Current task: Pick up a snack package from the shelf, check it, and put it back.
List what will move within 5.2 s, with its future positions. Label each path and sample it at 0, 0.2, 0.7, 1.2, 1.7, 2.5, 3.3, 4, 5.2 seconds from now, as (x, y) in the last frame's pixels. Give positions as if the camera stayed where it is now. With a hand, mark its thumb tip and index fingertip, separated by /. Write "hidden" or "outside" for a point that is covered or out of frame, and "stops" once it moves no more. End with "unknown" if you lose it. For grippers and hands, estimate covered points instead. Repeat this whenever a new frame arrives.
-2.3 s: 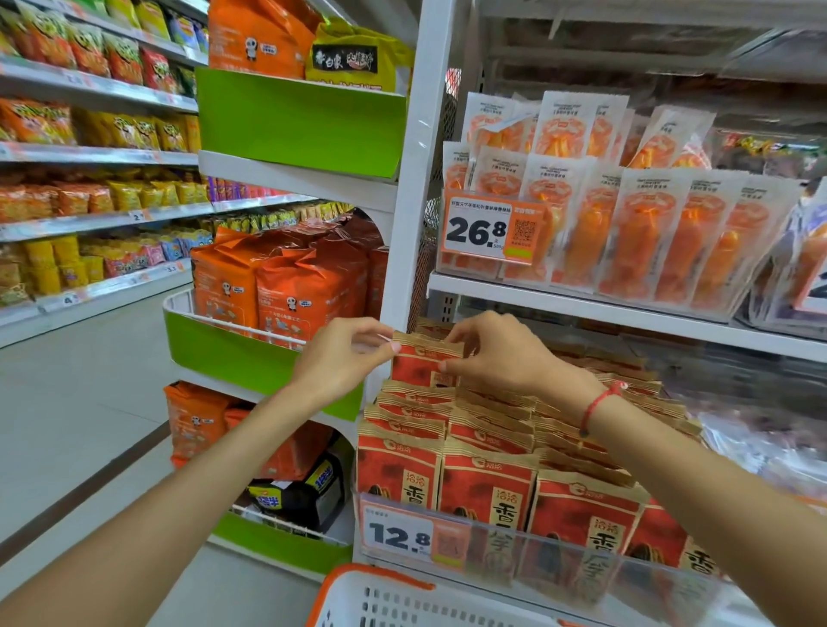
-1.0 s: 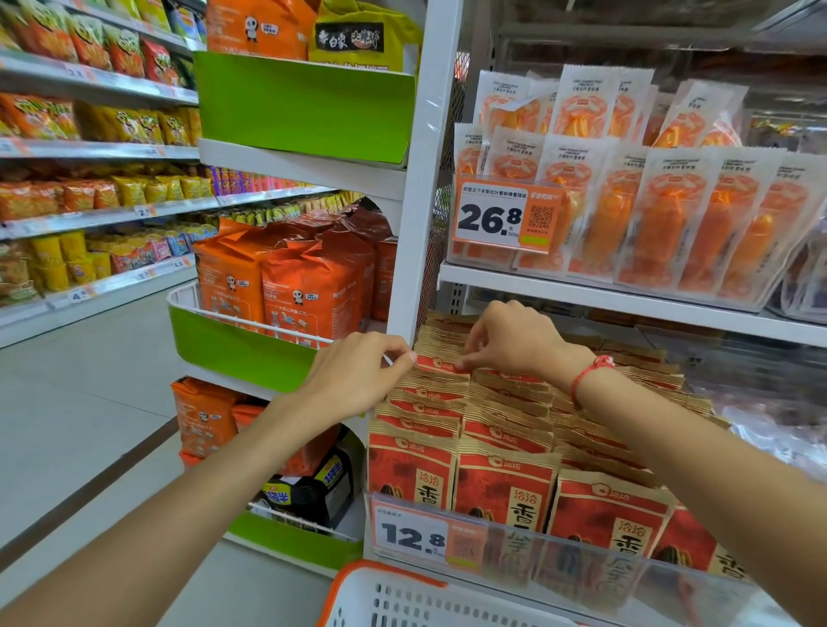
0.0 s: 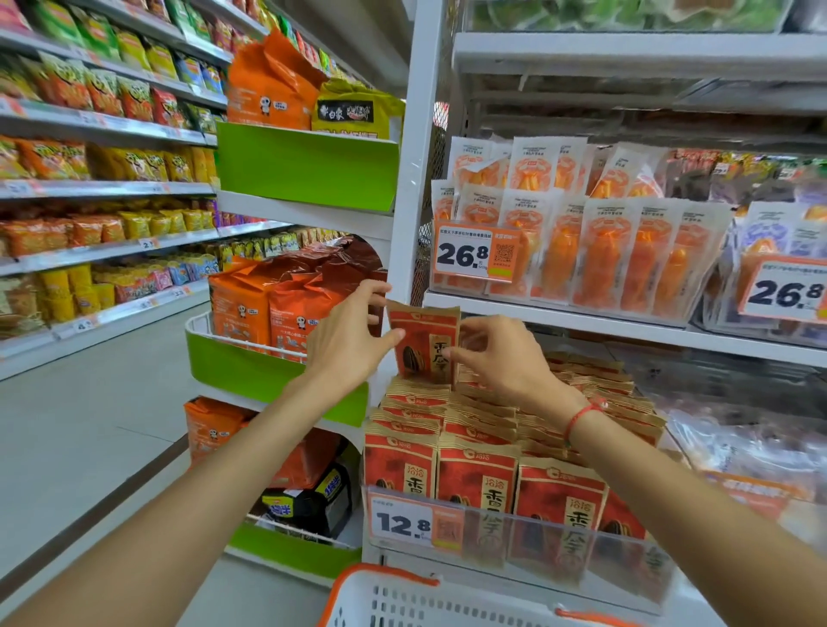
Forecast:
red and tan sunflower seed packet: (423, 346) (424, 325) (437, 483) (414, 614) (451, 595) (436, 555) (420, 549) (434, 536) (417, 573)
left hand: (406, 327)/(394, 288) (412, 340)/(393, 304) (417, 481)/(407, 440) (393, 599)/(392, 567) (431, 582)/(427, 548) (409, 542)/(405, 513) (395, 542)/(396, 516) (399, 531)/(384, 496) (414, 559)/(428, 538)
right hand: (438, 348)/(441, 337) (446, 327)/(444, 312) (470, 465)/(456, 440) (437, 575)/(446, 541) (435, 536)/(478, 528) (454, 549)/(463, 501) (451, 587)/(457, 543) (457, 565)/(451, 538) (422, 618)/(412, 558)

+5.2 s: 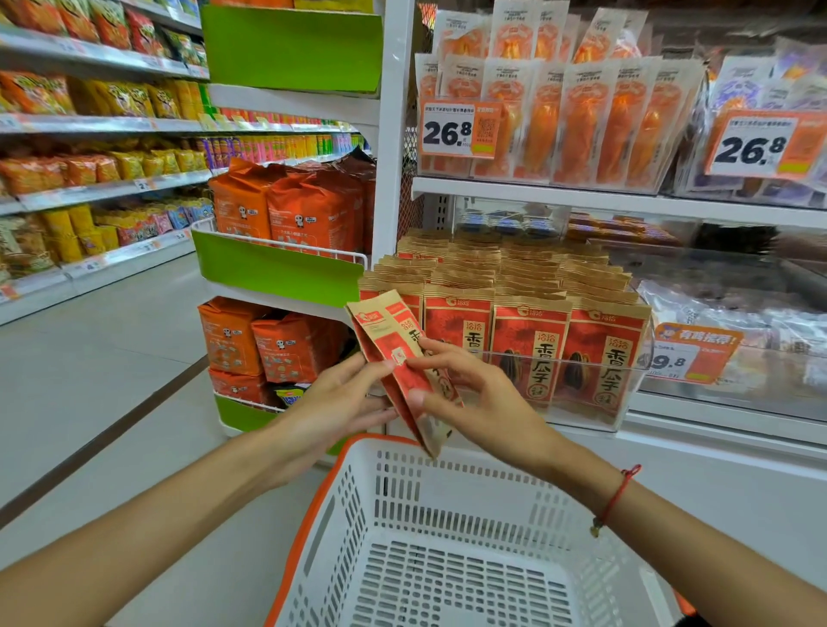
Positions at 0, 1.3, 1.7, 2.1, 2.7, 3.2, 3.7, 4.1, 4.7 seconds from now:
red and tan sunflower seed packet: (403, 370) (419, 391) (392, 358) (399, 359) (414, 371) (427, 359) (372, 268) (375, 181) (388, 211)
left hand: (401, 361)/(413, 345) (387, 367)/(394, 353) (357, 345)/(364, 332) (366, 352)/(370, 338) (413, 375)/(400, 356) (389, 369)/(396, 340) (350, 293)/(347, 272) (360, 205)/(358, 195) (367, 212)/(360, 214)
right hand: (407, 396)/(400, 363) (442, 348)/(456, 357) (420, 390)/(422, 336) (460, 391)/(429, 330) (409, 431)/(432, 347) (442, 403)/(417, 373) (414, 305)/(401, 276) (408, 180)/(401, 158) (416, 230)/(418, 223)

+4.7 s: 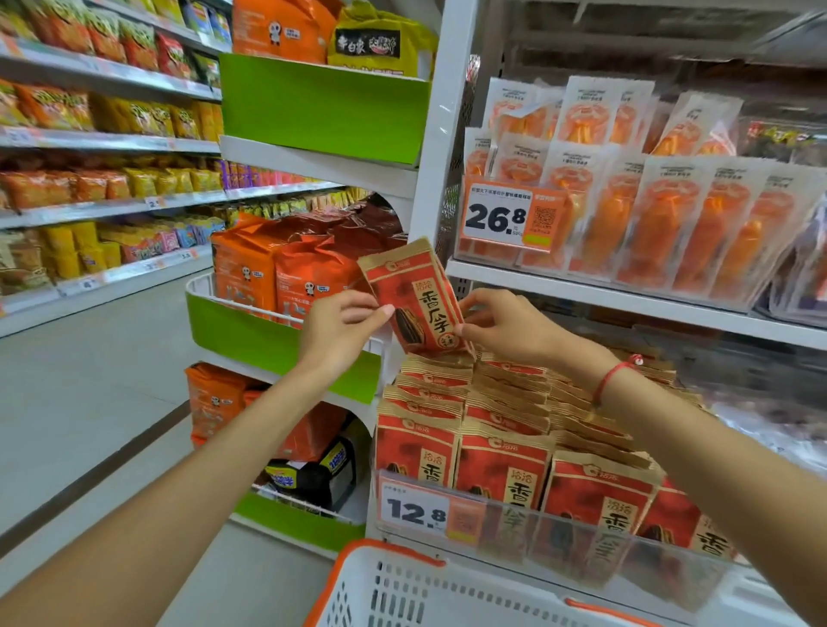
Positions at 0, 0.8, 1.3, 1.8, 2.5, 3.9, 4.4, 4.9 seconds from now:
red and tan sunflower seed packet: (417, 303) (440, 359) (447, 357) (445, 350) (445, 322) outside (441, 606) (454, 560)
left hand: (393, 305)/(384, 308) (407, 333)/(433, 326) (406, 340)/(430, 345) (405, 332)/(415, 325) (432, 319)/(423, 301) (404, 568)/(394, 562) (427, 585)/(418, 544) (435, 551)/(442, 530)
right hand: (449, 329)/(451, 315) (455, 350)/(448, 347) (466, 336)/(465, 336) (471, 348)/(474, 341) (476, 281)/(470, 273) (453, 569)/(481, 593) (478, 534)/(498, 574) (472, 531)/(492, 503)

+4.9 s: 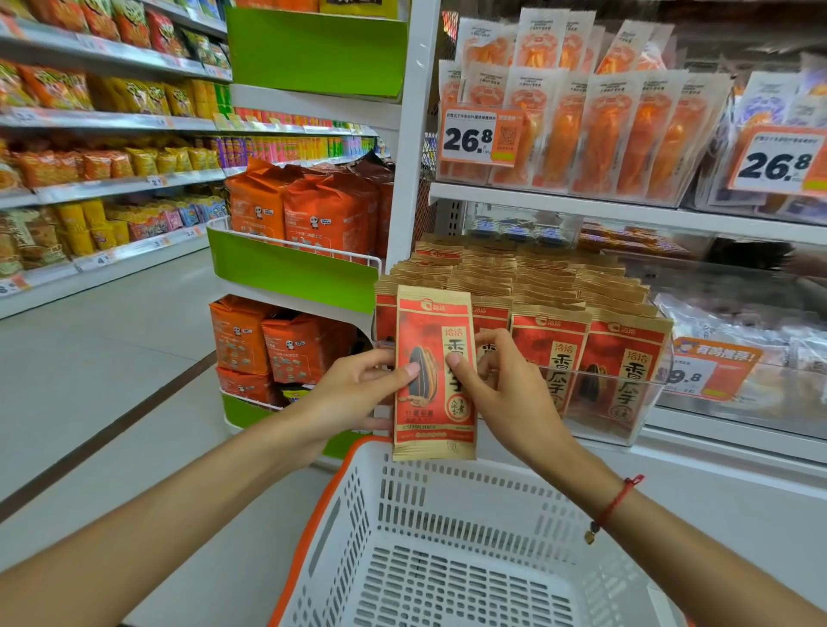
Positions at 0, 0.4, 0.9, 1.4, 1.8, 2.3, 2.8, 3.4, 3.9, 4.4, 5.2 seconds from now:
red and tan sunflower seed packet: (434, 374) (415, 344) (414, 341) (423, 345) (461, 324) (428, 339) (466, 415) (437, 356) (418, 343) (431, 334) (438, 280)
left hand: (420, 364)/(426, 359) (397, 340)/(409, 341) (397, 343)/(404, 338) (431, 362)/(425, 341) (408, 338)/(415, 339) (403, 334)/(403, 329) (447, 393)/(452, 384) (410, 347)/(411, 339) (393, 341)/(396, 333) (438, 350)/(415, 337) (414, 291)/(412, 262)
right hand: (447, 352)/(464, 343) (457, 382)/(451, 330) (457, 387)/(452, 325) (409, 397)/(457, 311) (474, 326)/(443, 321) (469, 337)/(448, 337) (489, 326)/(482, 338) (459, 348)/(478, 335) (455, 384)/(450, 327) (415, 389)/(455, 317) (466, 281)/(431, 278)

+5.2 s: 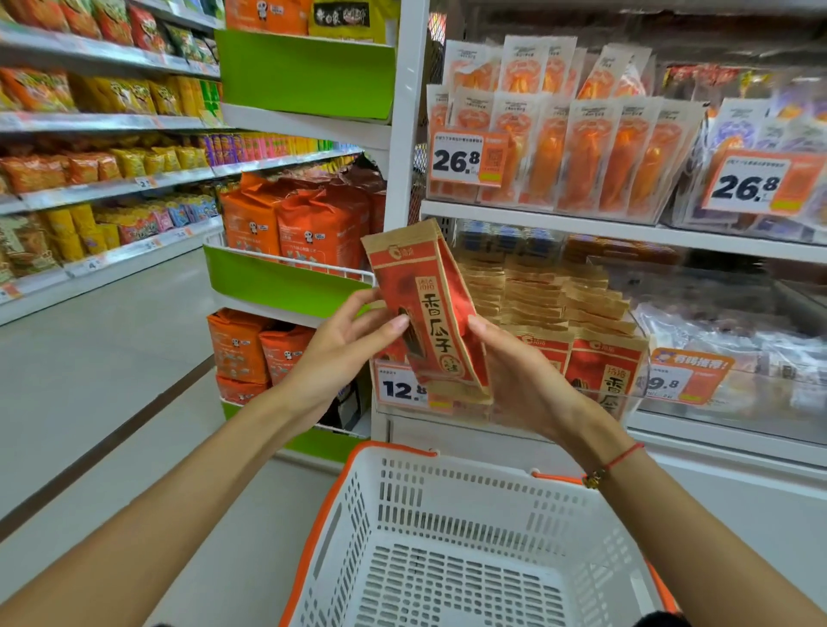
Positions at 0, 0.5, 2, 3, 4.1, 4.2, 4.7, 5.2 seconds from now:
red and tan sunflower seed packet: (429, 314) (419, 189) (423, 269) (424, 271) (422, 245) (414, 286) (415, 405) (430, 401)
left hand: (407, 324)/(404, 292) (406, 207)/(393, 189) (402, 241)/(412, 241) (406, 261)/(408, 273) (411, 257)/(408, 235) (400, 293)/(399, 271) (395, 401)/(396, 382) (414, 387)/(414, 373)
right hand: (454, 322)/(423, 309) (433, 209)/(435, 184) (438, 256)/(433, 256) (444, 268)/(444, 267) (442, 247)/(449, 223) (438, 283)/(444, 269) (414, 369)/(419, 352) (463, 334)/(442, 372)

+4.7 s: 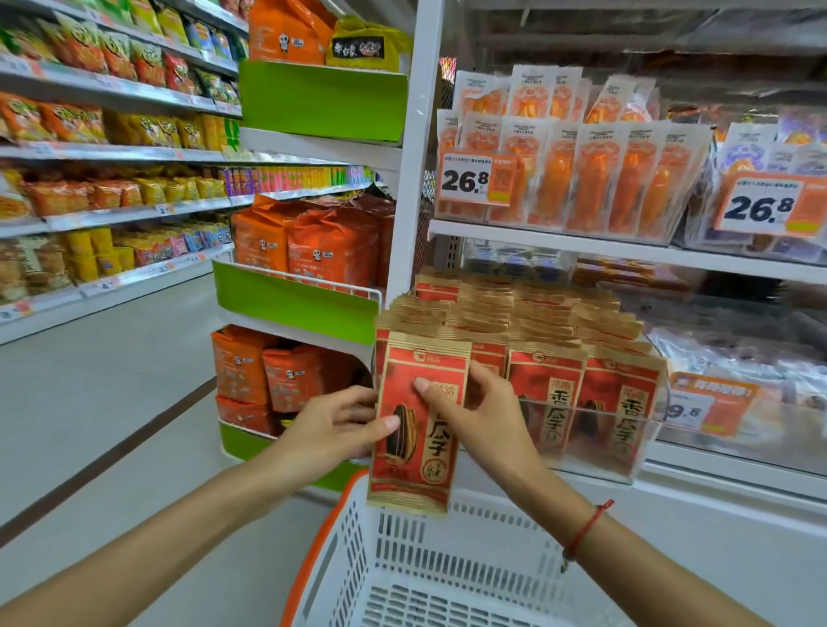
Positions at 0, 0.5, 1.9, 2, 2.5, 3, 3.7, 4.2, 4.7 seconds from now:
red and tan sunflower seed packet: (419, 423) (435, 419) (437, 373) (436, 368) (457, 365) (427, 384) (455, 403) (449, 383) (421, 365)
left hand: (397, 417)/(399, 398) (418, 403)/(418, 389) (432, 384)/(425, 365) (441, 386)/(430, 360) (392, 335)/(409, 343) (401, 357)/(411, 356) (430, 384)/(430, 367) (415, 372)/(418, 357) (390, 363)/(391, 349)
right hand: (418, 383)/(424, 367) (471, 349)/(448, 390) (422, 425)/(462, 334) (421, 423)/(463, 332) (490, 358)/(434, 360) (472, 364)/(456, 356) (485, 356)/(488, 357) (470, 358)/(482, 351) (459, 406)/(455, 329)

